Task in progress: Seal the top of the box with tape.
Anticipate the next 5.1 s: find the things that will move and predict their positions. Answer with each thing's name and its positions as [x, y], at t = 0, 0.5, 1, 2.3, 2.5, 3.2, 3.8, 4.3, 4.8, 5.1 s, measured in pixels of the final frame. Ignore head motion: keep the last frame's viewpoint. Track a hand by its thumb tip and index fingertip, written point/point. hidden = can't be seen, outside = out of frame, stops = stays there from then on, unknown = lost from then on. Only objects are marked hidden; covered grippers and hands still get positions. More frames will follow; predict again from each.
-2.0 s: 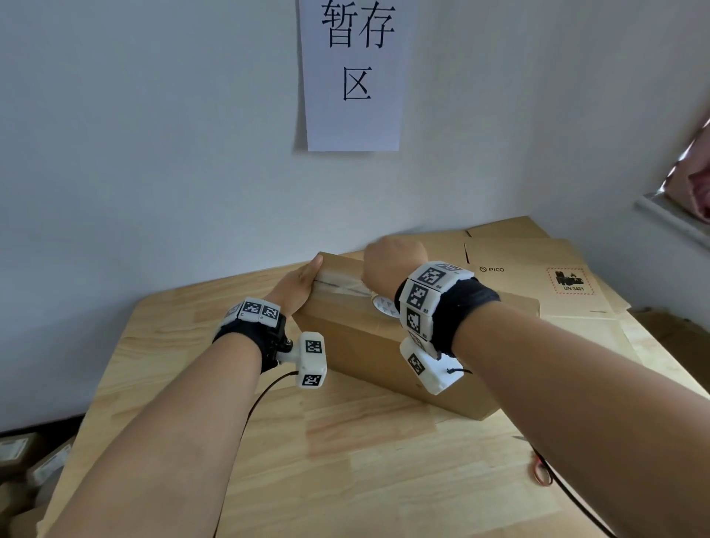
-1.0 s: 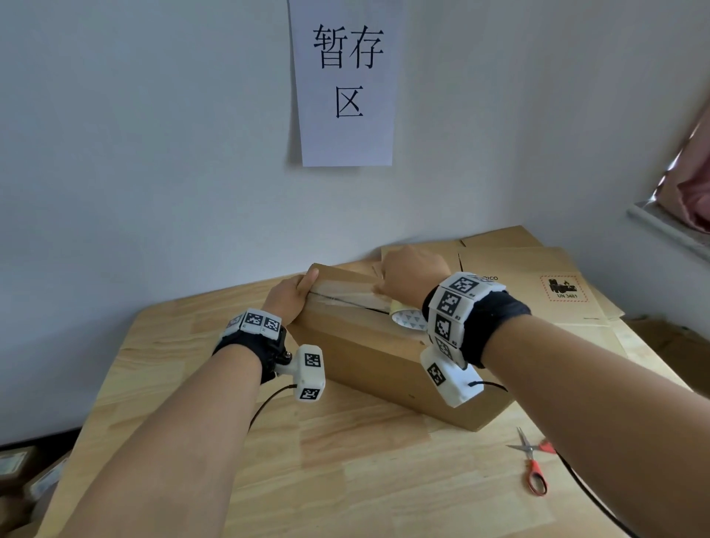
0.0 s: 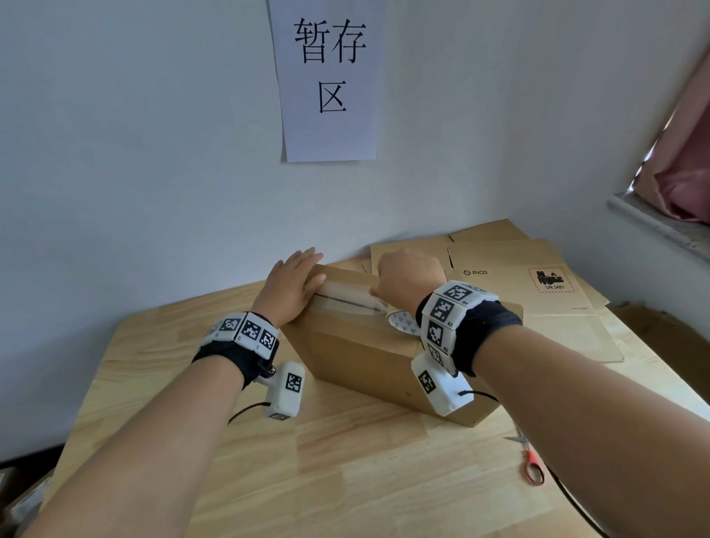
brown cardboard box: [379, 348] [376, 351] [378, 349] [380, 350] [378, 351] [371, 355] [380, 353] [401, 352] [410, 347] [410, 346]
roll of yellowish packing tape: [405, 316] [399, 319] [401, 314] [428, 283] [428, 283] [428, 283] [423, 297] [419, 308] [489, 323] [489, 328]
left hand: [323, 273]/[321, 252] [343, 343]/[344, 267] [339, 342]/[345, 264] [336, 341]/[347, 265] [336, 344]/[347, 266] [335, 343]/[344, 266] [346, 277]/[352, 264] [355, 279]/[352, 258] stops
right hand: [382, 281]/[389, 286] [384, 278]/[385, 284] [386, 276]/[387, 284] [365, 283]/[368, 288] [360, 288]/[363, 296] [352, 297]/[357, 298] [371, 292]/[380, 295] [394, 280]/[426, 291] [459, 283]/[483, 294] [476, 287]/[490, 299]

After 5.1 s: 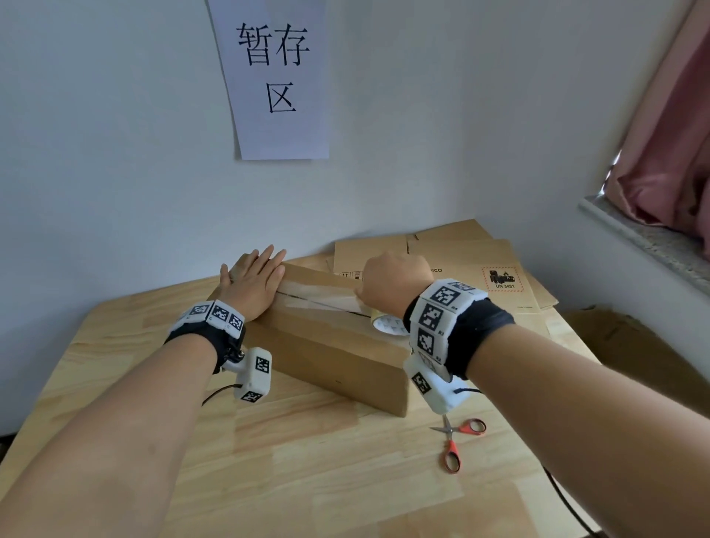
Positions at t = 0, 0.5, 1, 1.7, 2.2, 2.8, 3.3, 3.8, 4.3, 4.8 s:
brown cardboard box: [330, 336] [341, 341] [345, 342] [330, 353] [269, 340] [179, 309] [218, 294] [230, 292] [249, 285] [255, 286]
roll of yellowish packing tape: [392, 319] [406, 324] [414, 322] [395, 333] [313, 321] [218, 289] [245, 273] [242, 272] [267, 283] [281, 307]
left hand: [279, 269]/[284, 251] [300, 278]/[303, 257] [313, 272]/[323, 263] [249, 298]/[220, 285] [233, 316]/[241, 321] [165, 307]/[172, 306] [208, 280]/[189, 252] [208, 274]/[202, 255] [218, 269]/[212, 257] [221, 266]/[215, 253]
right hand: [371, 279]/[383, 291] [394, 286]/[396, 297] [378, 286]/[411, 302] [363, 299]/[386, 324] [293, 286]/[311, 312] [196, 253]/[217, 279] [217, 233]/[242, 262] [203, 245]/[227, 258] [228, 253]/[257, 265] [243, 274]/[273, 292]

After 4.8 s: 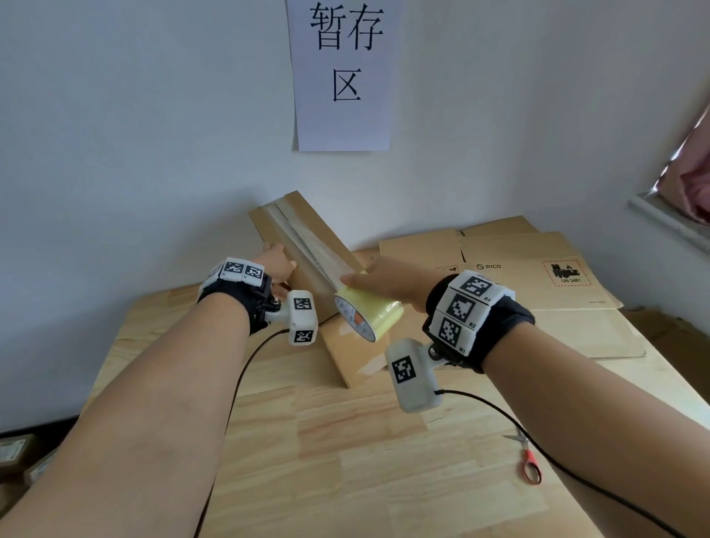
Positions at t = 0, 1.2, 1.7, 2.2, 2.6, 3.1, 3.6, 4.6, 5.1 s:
brown cardboard box: [324, 286] [338, 290] [341, 288] [334, 293] stops
roll of yellowish packing tape: [368, 311] [383, 351] [384, 356] [379, 359] [385, 356] [387, 355] [387, 354] [383, 356] [389, 374]
left hand: [292, 265]/[282, 250] [309, 263]/[298, 252] [314, 262]/[301, 246] [294, 277]/[363, 253] [308, 283]/[381, 260] [310, 282]/[360, 249] [312, 278]/[341, 246] [363, 306]/[374, 287] [365, 308]/[375, 287]
right hand: [340, 277]/[364, 295] [361, 319]/[381, 330] [372, 327]/[382, 343] [366, 323]/[378, 337] [374, 324]/[385, 341] [379, 315]/[390, 329] [376, 321]/[387, 338] [382, 334]/[368, 345] [383, 347]/[383, 360]

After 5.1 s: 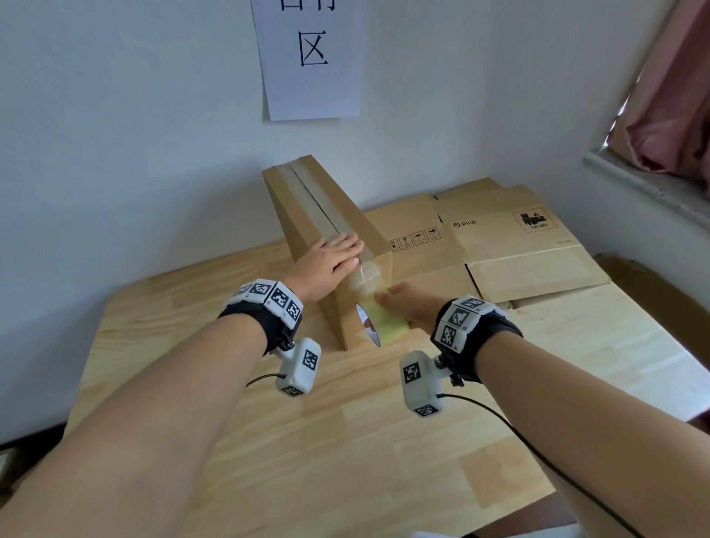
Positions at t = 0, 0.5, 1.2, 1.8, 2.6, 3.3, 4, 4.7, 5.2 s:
brown cardboard box: [327, 249] [328, 247] [326, 242] [325, 243] [353, 243] [360, 237] [353, 237] [344, 245] [357, 236]
roll of yellowish packing tape: [382, 321] [378, 317] [374, 314] [373, 317] [373, 317] [373, 317] [373, 317] [369, 316] [354, 314]
red-handled scissors: hidden hidden hidden hidden [518, 379] [516, 371] [442, 254] [373, 232] [370, 238]
left hand: [354, 259]/[361, 240] [371, 259]/[361, 245] [358, 291]/[351, 263] [369, 271]/[362, 243] [375, 273]/[370, 244] [375, 275]/[369, 245] [352, 278]/[364, 237] [343, 285]/[340, 302] [350, 294]/[353, 290]
right hand: [375, 293]/[376, 307] [370, 294]/[375, 300] [372, 294]/[374, 297] [390, 280]/[383, 301] [537, 369]/[527, 365] [514, 374]/[519, 367] [433, 257]/[427, 246] [370, 240]/[368, 240] [362, 244]/[363, 239]

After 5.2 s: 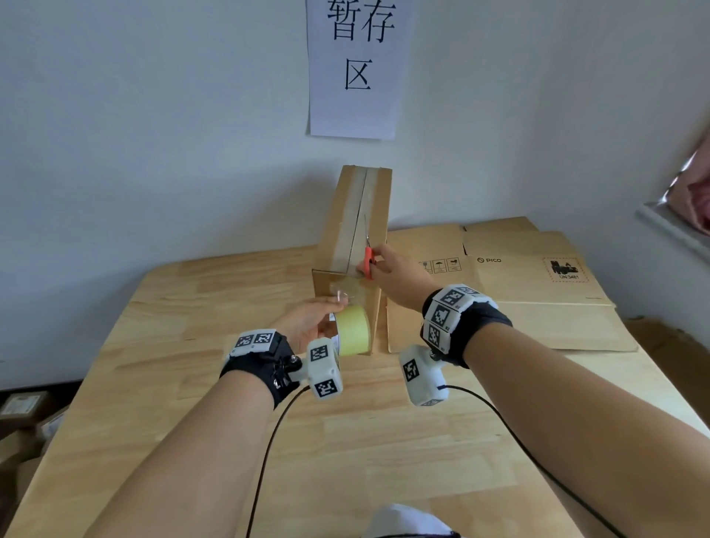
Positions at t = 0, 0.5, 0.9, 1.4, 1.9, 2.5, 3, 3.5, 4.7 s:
brown cardboard box: [354, 255] [351, 245] [351, 245] [351, 245] [351, 245] [351, 245] [351, 245] [351, 245] [337, 246]
roll of yellowish packing tape: [351, 331] [351, 329] [342, 330] [335, 328] [334, 328] [327, 324] [337, 330] [344, 330] [308, 368]
red-handled scissors: [367, 258] [384, 292] [377, 306] [376, 303] [374, 303] [402, 328] [444, 372] [411, 388] [411, 388]
left hand: [345, 309]/[349, 307] [346, 305]/[354, 307] [340, 304]/[346, 306] [336, 302]/[342, 303] [335, 301]/[339, 302] [329, 299]/[335, 300] [338, 303]/[346, 304] [345, 300]/[350, 301] [310, 345]/[306, 340]
right hand: [362, 263]/[367, 259] [382, 302]/[383, 306] [377, 315]/[385, 311] [369, 309]/[374, 309] [369, 308]/[374, 315] [395, 335]/[404, 343] [433, 370]/[437, 377] [427, 282]/[424, 278] [330, 287]/[328, 251]

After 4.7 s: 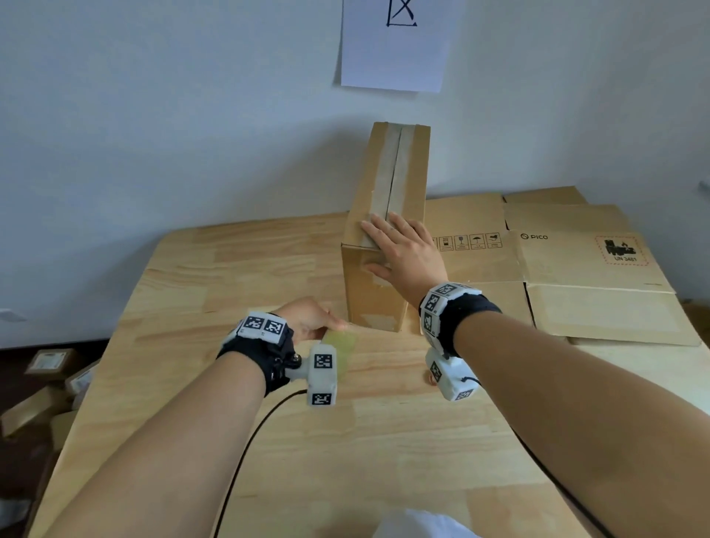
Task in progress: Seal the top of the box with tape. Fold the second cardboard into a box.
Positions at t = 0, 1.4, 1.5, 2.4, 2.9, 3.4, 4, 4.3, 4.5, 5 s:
brown cardboard box: [387, 224] [442, 235] [453, 234] [484, 249] [457, 253] [452, 251] [329, 220] [276, 234] [275, 232] [264, 223]
roll of yellowish packing tape: [338, 349] [453, 181] [482, 194] [619, 306] [587, 326] [581, 324] [564, 327] hidden hidden hidden
left hand: [344, 329]/[340, 325] [430, 164]/[449, 153] [453, 178]/[473, 165] [420, 251]/[422, 235] [388, 290]/[362, 281] [366, 283]/[345, 286] [244, 176]/[250, 143] [204, 212]/[215, 190] [216, 212]/[241, 185] [213, 234]/[259, 193]
right hand: [368, 267]/[366, 225] [468, 195]/[454, 204] [486, 194]/[471, 199] [592, 286]/[591, 305] [566, 336]/[563, 336] [564, 324]/[557, 317] [414, 239]/[418, 242] [389, 199]/[430, 189] [377, 193]/[412, 182] [367, 172]/[402, 175]

